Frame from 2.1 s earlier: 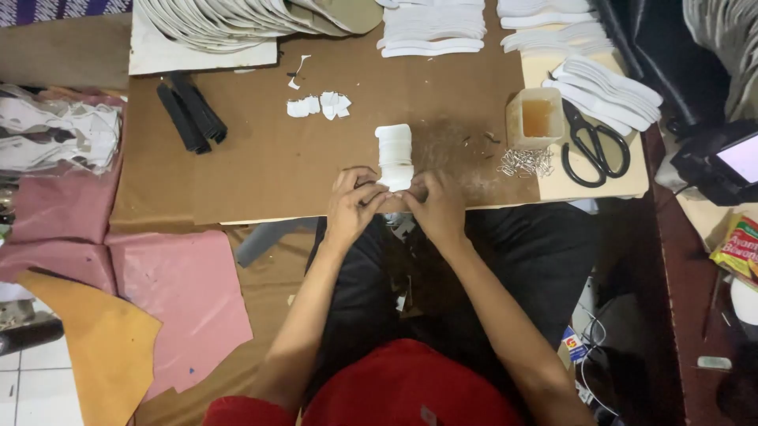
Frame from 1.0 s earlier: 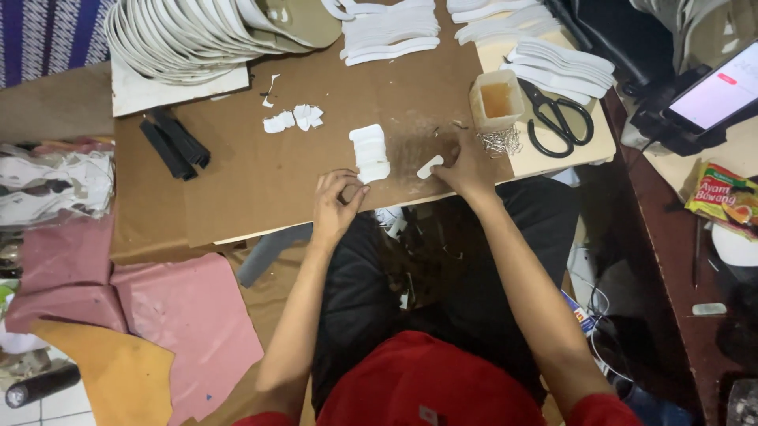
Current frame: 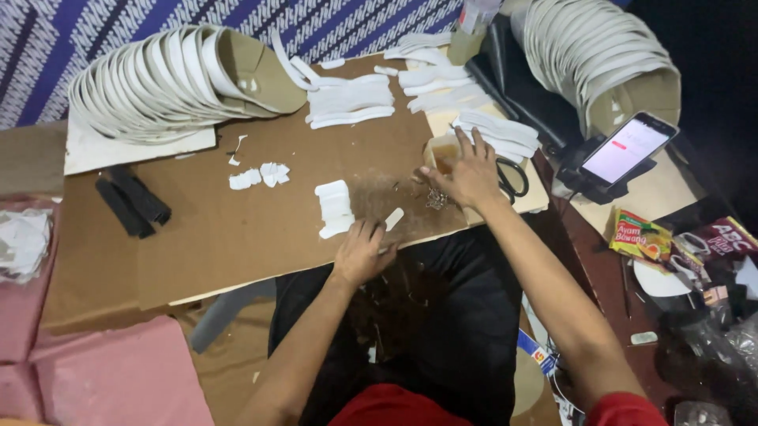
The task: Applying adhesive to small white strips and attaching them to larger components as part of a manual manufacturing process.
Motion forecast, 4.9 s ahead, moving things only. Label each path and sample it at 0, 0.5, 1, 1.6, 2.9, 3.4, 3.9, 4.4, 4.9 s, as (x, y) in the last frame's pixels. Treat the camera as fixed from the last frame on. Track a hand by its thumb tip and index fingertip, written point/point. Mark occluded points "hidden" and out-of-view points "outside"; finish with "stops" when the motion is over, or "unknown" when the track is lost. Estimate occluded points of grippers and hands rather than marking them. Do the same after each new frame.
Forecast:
left hand: (395, 244)/(385, 225) (391, 249)/(384, 228) (390, 251)/(385, 229) (382, 246)/(381, 233) (381, 249)/(374, 238) (379, 248)/(373, 239) (379, 247)/(373, 240) (382, 249)/(374, 239) (389, 236)/(378, 223)
right hand: (423, 173)/(440, 166) (441, 172)/(453, 183) (434, 190)/(446, 191) (406, 233)/(399, 221) (401, 239)/(393, 238) (406, 237)/(397, 214) (406, 239)/(404, 218) (402, 245)/(391, 233) (397, 247)/(391, 211)

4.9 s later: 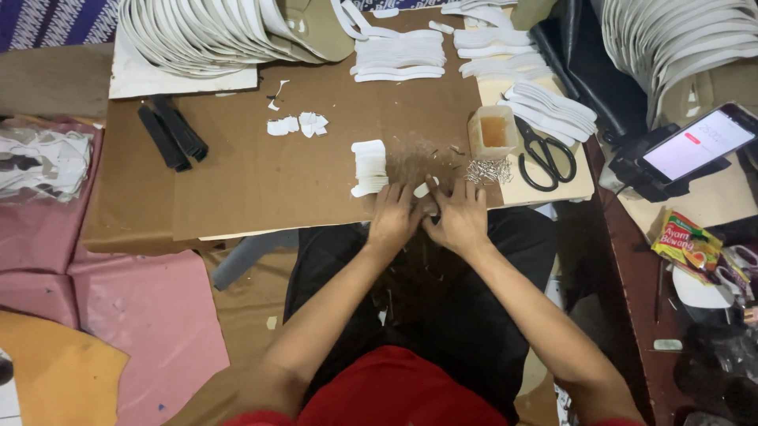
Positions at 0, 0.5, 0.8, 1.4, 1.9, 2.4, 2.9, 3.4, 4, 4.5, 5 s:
small white rounded strip: (425, 187) (427, 187) (432, 188) (359, 92) (363, 100) stops
small white rounded strip: hidden hidden hidden hidden hidden (377, 183) (368, 188) (368, 189) (368, 190) (384, 203) (433, 189)
left hand: (423, 205)/(414, 191) (420, 197)/(414, 195) (420, 201)/(417, 195) (358, 104)/(352, 106) (352, 115)/(353, 118) (369, 188)/(364, 181) (361, 195)/(354, 189) (357, 197)/(352, 190) (354, 194)/(349, 191) (370, 208)/(366, 203) (421, 193)/(412, 195)
right hand: (428, 218)/(428, 180) (435, 218)/(444, 192) (447, 204)/(465, 188) (448, 202)/(461, 184) (447, 202)/(462, 184) (485, 152)/(501, 134) (497, 128)/(504, 136) (498, 142)/(508, 146) (501, 144)/(508, 145) (502, 147)/(511, 144) (484, 174)/(489, 179)

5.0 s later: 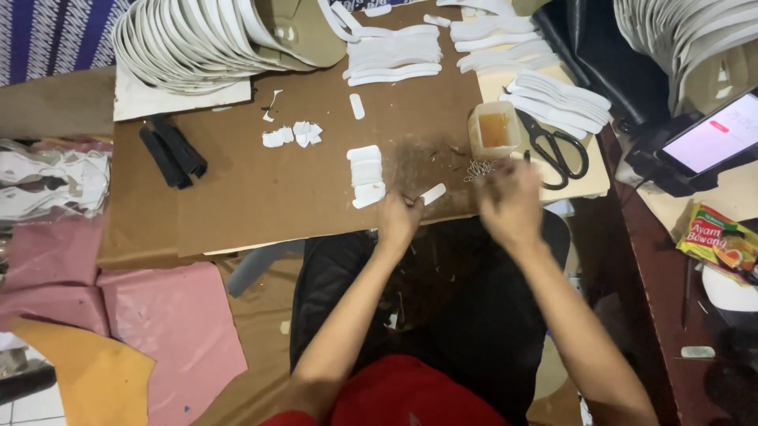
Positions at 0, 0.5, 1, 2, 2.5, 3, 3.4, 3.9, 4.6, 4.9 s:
small white rounded strip: (432, 194) (430, 195) (431, 194) (431, 196) (429, 193) (432, 194) (432, 193) (435, 195) (389, 111) (368, 101)
left hand: (420, 199)/(411, 201) (419, 198)/(409, 197) (420, 198)/(413, 200) (408, 202)/(405, 202) (422, 200)/(417, 199) (423, 203)/(413, 195) (423, 203)/(413, 184) (427, 206)/(420, 200) (387, 120)/(378, 121) (374, 109)/(367, 110)
right hand: (481, 179)/(488, 183) (444, 211)/(445, 197) (443, 218)/(438, 202) (441, 215)/(443, 201) (446, 212)/(453, 198) (468, 203)/(477, 201) (471, 204)/(479, 200) (469, 203)/(480, 191) (466, 203)/(475, 190) (464, 203)/(473, 188)

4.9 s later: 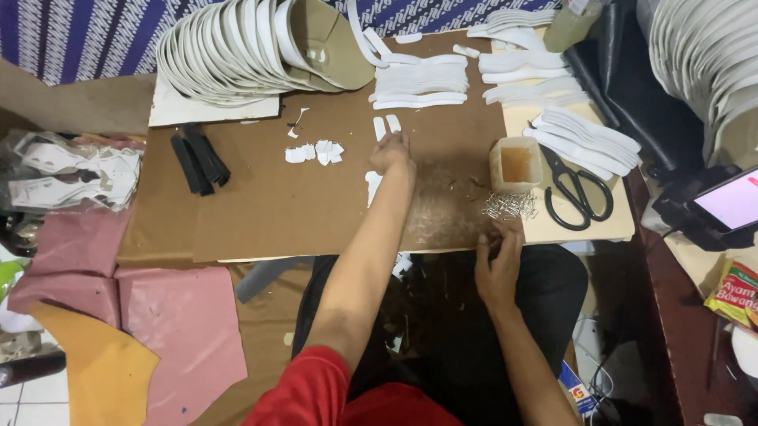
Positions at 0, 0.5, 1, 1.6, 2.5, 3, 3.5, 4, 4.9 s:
small white rounded strip: hidden hidden (387, 219) (383, 226) (380, 231) (420, 238) (447, 224) stops
left hand: (398, 133)/(391, 134) (388, 129)/(392, 134) (405, 220)/(406, 233) (376, 233)/(370, 224) (364, 237)/(362, 227) (403, 248)/(404, 240) (430, 230)/(428, 228) (431, 231)/(429, 229) (421, 236)/(418, 229)
right hand: (482, 237)/(493, 224) (479, 238)/(491, 225) (500, 200)/(521, 191) (511, 165)/(522, 173) (520, 184)/(528, 185) (520, 190)/(532, 194) (474, 237)/(475, 229) (458, 247)/(460, 237) (444, 257)/(444, 243)

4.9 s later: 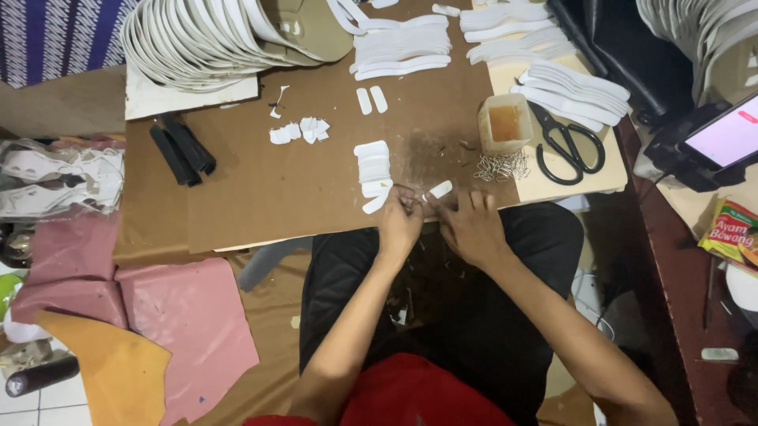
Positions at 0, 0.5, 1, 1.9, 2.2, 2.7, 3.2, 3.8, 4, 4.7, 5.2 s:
small white rounded strip: (438, 191) (437, 192) (438, 191) (446, 192) (440, 168) (396, 93) (393, 100) (389, 90) (389, 89) (396, 90) (396, 91)
left hand: (414, 204)/(411, 197) (412, 199)/(414, 195) (427, 201)/(425, 196) (434, 198)/(430, 194) (432, 178)/(416, 174) (398, 102)/(391, 106) (406, 111)/(393, 108) (409, 114)/(394, 100) (414, 113)/(408, 104) (397, 103)/(390, 103) (396, 106)/(397, 106)
right hand: (438, 222)/(437, 208) (448, 219)/(450, 207) (453, 209)/(460, 200) (473, 205)/(486, 197) (483, 205)/(495, 192) (484, 205)/(492, 191) (480, 207)/(491, 192) (480, 208)/(491, 191) (481, 208)/(489, 192) (472, 208)/(481, 199) (473, 208)/(481, 196)

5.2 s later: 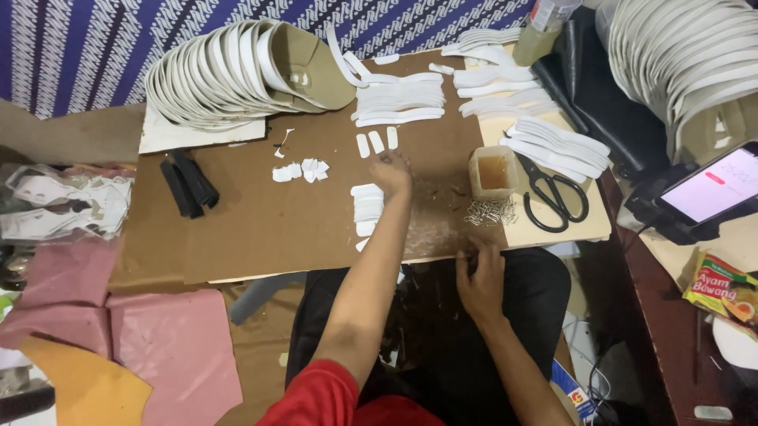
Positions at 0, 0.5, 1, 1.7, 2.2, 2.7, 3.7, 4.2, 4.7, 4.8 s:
small white rounded strip: (362, 245) (362, 245) (362, 245) (374, 246) (396, 248) (433, 233) stops
left hand: (392, 151)/(393, 151) (417, 183)/(416, 188) (363, 250)/(353, 239) (372, 261)/(362, 249) (392, 264)/(387, 253) (426, 246)/(424, 236) (426, 247)/(424, 238) (413, 255)/(408, 233) (413, 251)/(411, 234) (417, 250)/(414, 236)
right hand: (460, 251)/(469, 239) (462, 252)/(472, 242) (496, 222)/(508, 210) (479, 182)/(490, 179) (497, 193)/(506, 200) (489, 217)/(500, 216) (446, 254)/(449, 248) (434, 265)/(430, 250) (433, 262)/(427, 245) (437, 262)/(436, 250)

